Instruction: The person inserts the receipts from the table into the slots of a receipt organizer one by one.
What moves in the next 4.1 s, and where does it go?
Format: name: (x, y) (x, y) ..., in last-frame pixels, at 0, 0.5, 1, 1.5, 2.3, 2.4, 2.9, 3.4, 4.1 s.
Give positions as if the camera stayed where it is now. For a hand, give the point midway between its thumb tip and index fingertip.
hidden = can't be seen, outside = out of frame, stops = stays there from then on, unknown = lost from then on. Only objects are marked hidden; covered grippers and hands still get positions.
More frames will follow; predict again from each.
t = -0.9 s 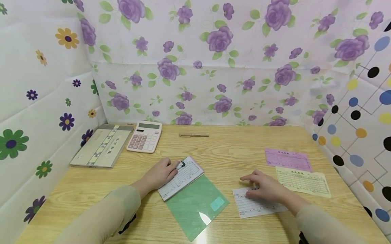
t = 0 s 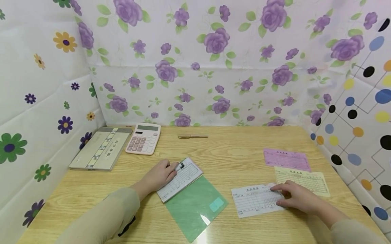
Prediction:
white receipt: (258, 201) (257, 200) (251, 200) (253, 196) (256, 193) (256, 192) (247, 180) (218, 180) (187, 185)
right hand: (267, 194) (267, 193) (266, 195) (265, 194) (269, 187) (269, 185) (260, 173) (231, 170) (200, 175)

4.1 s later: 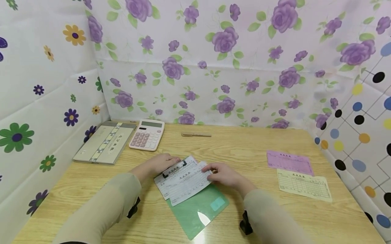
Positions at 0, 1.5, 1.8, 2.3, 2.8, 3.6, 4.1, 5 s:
white receipt: (189, 183) (185, 182) (184, 183) (183, 182) (181, 179) (185, 178) stops
right hand: (202, 174) (196, 172) (195, 173) (192, 172) (189, 168) (203, 167) (235, 162) (293, 174)

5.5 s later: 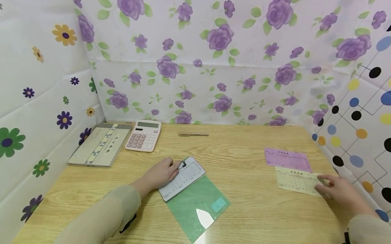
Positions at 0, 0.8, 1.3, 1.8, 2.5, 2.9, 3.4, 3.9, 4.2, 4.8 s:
yellow receipt: (301, 182) (300, 183) (296, 187) (285, 184) (252, 169) (223, 171) (202, 178) (186, 187) (181, 186) (180, 185)
right hand: (311, 179) (309, 181) (305, 182) (294, 176) (262, 161) (233, 159) (212, 163) (197, 168) (193, 169) (188, 172)

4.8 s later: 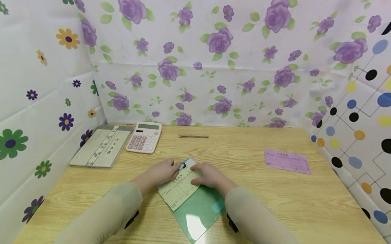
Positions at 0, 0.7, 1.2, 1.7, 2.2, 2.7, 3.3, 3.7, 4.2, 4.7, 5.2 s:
right hand: (189, 173) (187, 170) (186, 169) (191, 167) (209, 165) (227, 165) (251, 164) (269, 163) (285, 161) (290, 162) (288, 164)

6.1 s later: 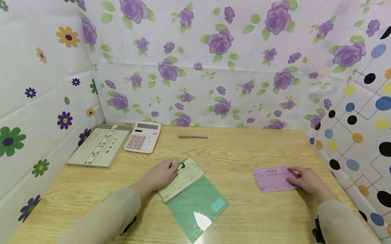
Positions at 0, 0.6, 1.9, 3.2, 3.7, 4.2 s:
pink receipt: (275, 180) (276, 181) (268, 176) (212, 172) (196, 180) (183, 186)
right hand: (282, 172) (283, 173) (273, 167) (218, 160) (204, 166) (192, 171)

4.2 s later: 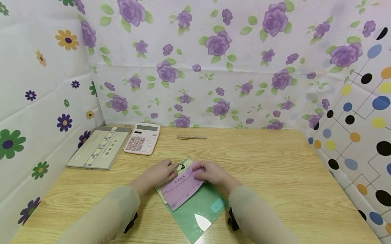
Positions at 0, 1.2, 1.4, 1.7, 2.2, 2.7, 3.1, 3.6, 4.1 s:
pink receipt: (183, 187) (178, 186) (178, 184) (177, 183) (178, 182) (183, 180) (189, 179) (201, 178) hidden
green clipboard receipt organizer: (191, 201) (191, 200) (190, 200) (190, 199) (190, 199) (192, 200) (197, 200) (205, 200) hidden
left hand: (177, 168) (177, 166) (176, 166) (176, 167) (177, 166) (183, 166) (190, 166) (186, 167) unknown
right hand: (191, 172) (184, 173) (185, 172) (185, 171) (186, 170) (195, 173) (203, 175) (214, 178) unknown

